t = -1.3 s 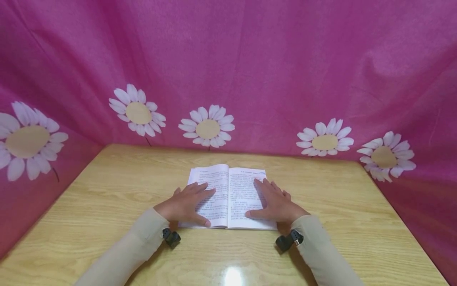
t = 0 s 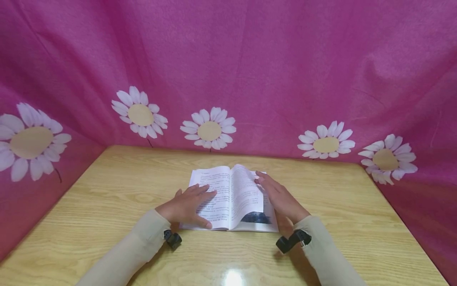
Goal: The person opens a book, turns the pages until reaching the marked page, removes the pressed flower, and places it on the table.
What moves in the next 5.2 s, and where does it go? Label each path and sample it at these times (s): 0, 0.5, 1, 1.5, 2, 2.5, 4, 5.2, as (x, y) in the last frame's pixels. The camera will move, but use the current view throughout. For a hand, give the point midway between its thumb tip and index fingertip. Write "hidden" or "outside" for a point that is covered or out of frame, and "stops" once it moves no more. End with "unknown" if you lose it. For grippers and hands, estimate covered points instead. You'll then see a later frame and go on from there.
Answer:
right hand: (259, 174) (263, 173) (247, 191) (228, 208) (222, 220) (221, 224) (263, 199) (273, 198)

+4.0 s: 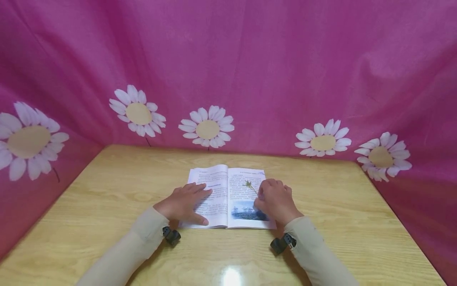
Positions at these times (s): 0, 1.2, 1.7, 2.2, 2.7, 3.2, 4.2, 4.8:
pressed flower with thin stem: (251, 186) (253, 187) (253, 184) (267, 176) (285, 174) (288, 183) stops
right hand: (261, 197) (271, 195) (273, 193) (285, 188) (299, 188) (303, 193) (291, 184) (252, 194)

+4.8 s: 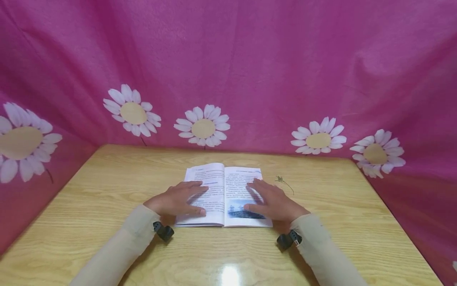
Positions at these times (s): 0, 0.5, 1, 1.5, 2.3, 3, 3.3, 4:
red paperback book: (224, 196) (224, 195) (225, 193) (231, 192) (247, 196) (246, 197) (245, 196) (238, 192)
left hand: (211, 198) (206, 183) (200, 169) (216, 159) (260, 186) (246, 200) (244, 203) (237, 198)

